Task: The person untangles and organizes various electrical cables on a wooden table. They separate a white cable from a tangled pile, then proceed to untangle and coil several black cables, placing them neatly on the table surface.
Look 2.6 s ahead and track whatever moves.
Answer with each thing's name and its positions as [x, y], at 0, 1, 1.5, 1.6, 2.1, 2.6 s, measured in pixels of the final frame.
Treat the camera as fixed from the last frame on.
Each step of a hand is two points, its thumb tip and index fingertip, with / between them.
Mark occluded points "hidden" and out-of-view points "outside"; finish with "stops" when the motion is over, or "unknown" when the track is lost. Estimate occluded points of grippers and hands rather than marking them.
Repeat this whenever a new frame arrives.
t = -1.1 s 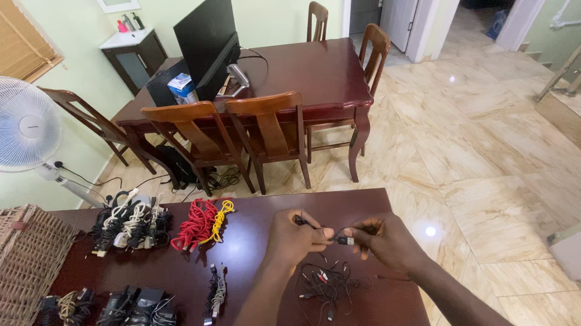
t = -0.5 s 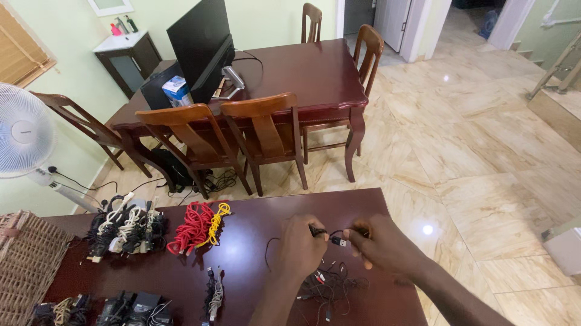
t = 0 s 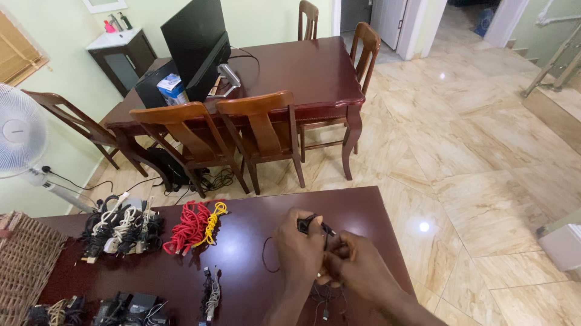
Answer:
left hand: [316, 221]/[313, 220] [330, 229]/[322, 231] [315, 223]/[308, 221] [318, 219]/[310, 224] [323, 216]/[315, 218] [317, 208]/[315, 213]
right hand: [325, 254]/[325, 255] [333, 236]/[336, 233] [325, 243]/[333, 238] [325, 242]/[332, 234] [334, 232]/[335, 225] [334, 231]/[333, 228]

